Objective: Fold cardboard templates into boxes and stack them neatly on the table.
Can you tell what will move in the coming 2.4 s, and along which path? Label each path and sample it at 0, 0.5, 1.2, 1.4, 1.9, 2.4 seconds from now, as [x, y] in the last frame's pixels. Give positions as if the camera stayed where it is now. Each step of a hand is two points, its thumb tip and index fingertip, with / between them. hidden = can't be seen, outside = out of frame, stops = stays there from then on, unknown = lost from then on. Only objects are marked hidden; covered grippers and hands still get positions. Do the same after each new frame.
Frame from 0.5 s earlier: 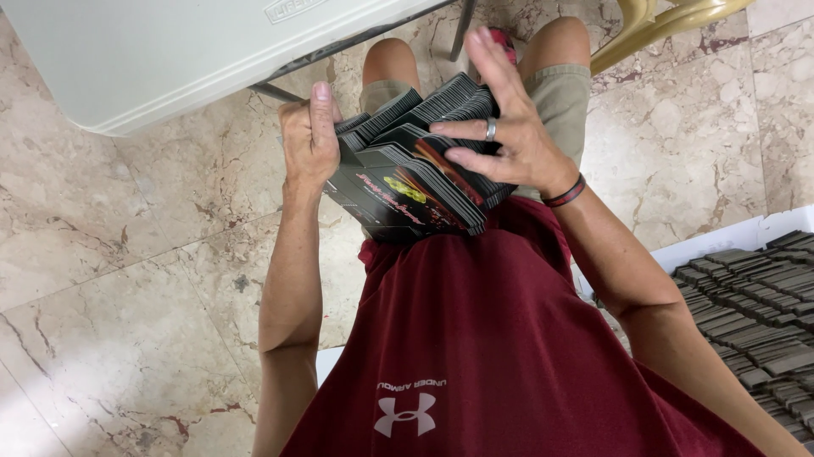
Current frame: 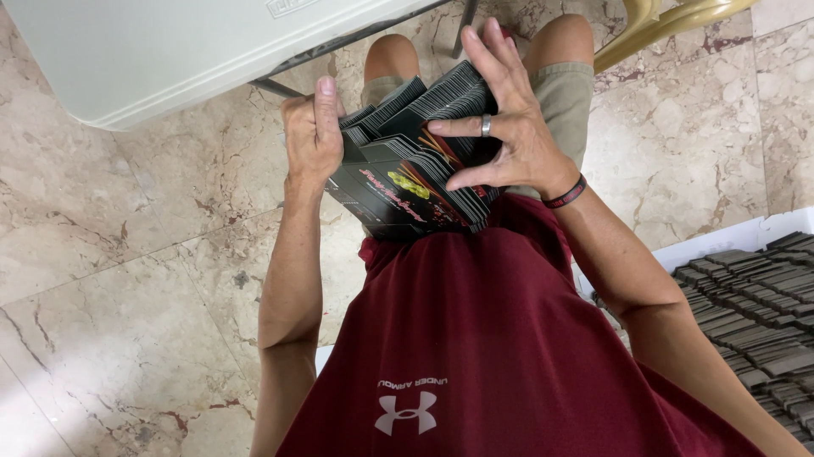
bundle of black printed cardboard templates: [415, 157] [417, 158] [424, 173] [427, 170] [403, 21] outside
left hand: [326, 86]/[339, 136] [326, 85]/[342, 133] [349, 101]/[361, 105] [389, 166]/[386, 106] [329, 66]/[304, 13] outside
right hand: [445, 181]/[430, 125] [444, 152]/[438, 122] [466, 174]/[497, 86] [493, 178]/[503, 119] [466, 54]/outside outside

